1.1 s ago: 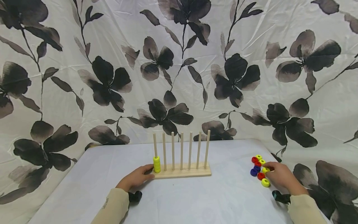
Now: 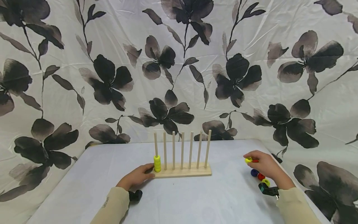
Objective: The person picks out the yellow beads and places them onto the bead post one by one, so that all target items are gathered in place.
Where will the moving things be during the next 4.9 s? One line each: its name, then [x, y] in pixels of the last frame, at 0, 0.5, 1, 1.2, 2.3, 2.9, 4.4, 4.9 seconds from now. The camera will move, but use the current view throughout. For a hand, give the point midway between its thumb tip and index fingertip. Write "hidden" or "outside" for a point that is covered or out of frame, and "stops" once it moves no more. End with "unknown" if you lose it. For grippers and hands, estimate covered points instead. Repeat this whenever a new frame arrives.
yellow bead: [248, 160] [241, 156] [234, 155] [231, 154] [214, 150] [204, 148] [179, 138] [174, 138]
right hand: [239, 160] [232, 155] [226, 154] [224, 154] [207, 149] [198, 147] [173, 138] [167, 138]

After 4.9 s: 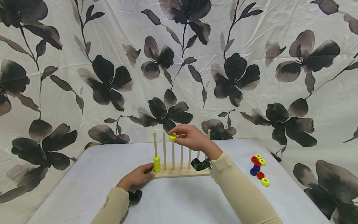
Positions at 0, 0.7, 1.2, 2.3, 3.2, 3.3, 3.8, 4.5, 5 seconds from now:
yellow bead: [173, 137] [164, 132] [160, 129] [155, 130] [154, 132] [156, 154] stops
right hand: [167, 137] [159, 132] [154, 129] [150, 130] [149, 132] [149, 132] [150, 133] [157, 136] [167, 141]

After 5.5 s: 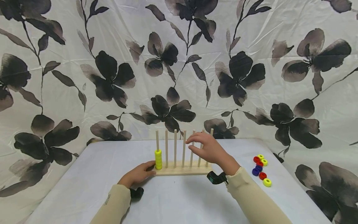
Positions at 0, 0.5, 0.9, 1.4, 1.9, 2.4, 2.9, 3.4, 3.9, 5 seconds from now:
right hand: [183, 144] [193, 151] [201, 154] [208, 159] [213, 162] [217, 164] [223, 166] [230, 168] [238, 170] [255, 180]

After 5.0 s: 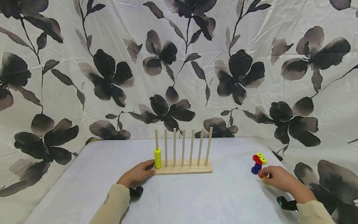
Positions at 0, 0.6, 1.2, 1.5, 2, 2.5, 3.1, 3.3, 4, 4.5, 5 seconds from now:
yellow bead: [265, 180] [265, 180] [265, 181] [265, 182] [259, 177] [246, 170] [231, 165] [228, 163] [220, 158] [206, 147] [193, 138]
right hand: [254, 179] [256, 180] [256, 181] [255, 181] [249, 178] [237, 172] [223, 166] [220, 164] [212, 160] [199, 149] [187, 138]

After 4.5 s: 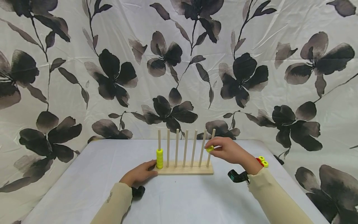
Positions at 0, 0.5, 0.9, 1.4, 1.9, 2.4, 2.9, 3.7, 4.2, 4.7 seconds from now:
yellow bead: [210, 149] [197, 139] [193, 134] [185, 129] [177, 126] [172, 124] [166, 124] [160, 127] [166, 145] [166, 145]
right hand: [202, 150] [190, 139] [186, 135] [177, 130] [169, 127] [164, 125] [158, 126] [154, 127] stops

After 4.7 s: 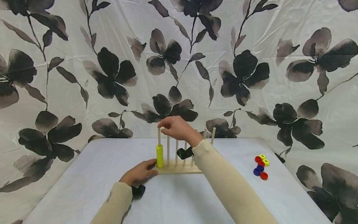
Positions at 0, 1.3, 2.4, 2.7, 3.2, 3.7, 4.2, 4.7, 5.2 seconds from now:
right hand: [155, 128] [182, 125] [216, 129] [223, 132] [235, 137] [246, 144] [253, 154] [258, 161] [259, 163]

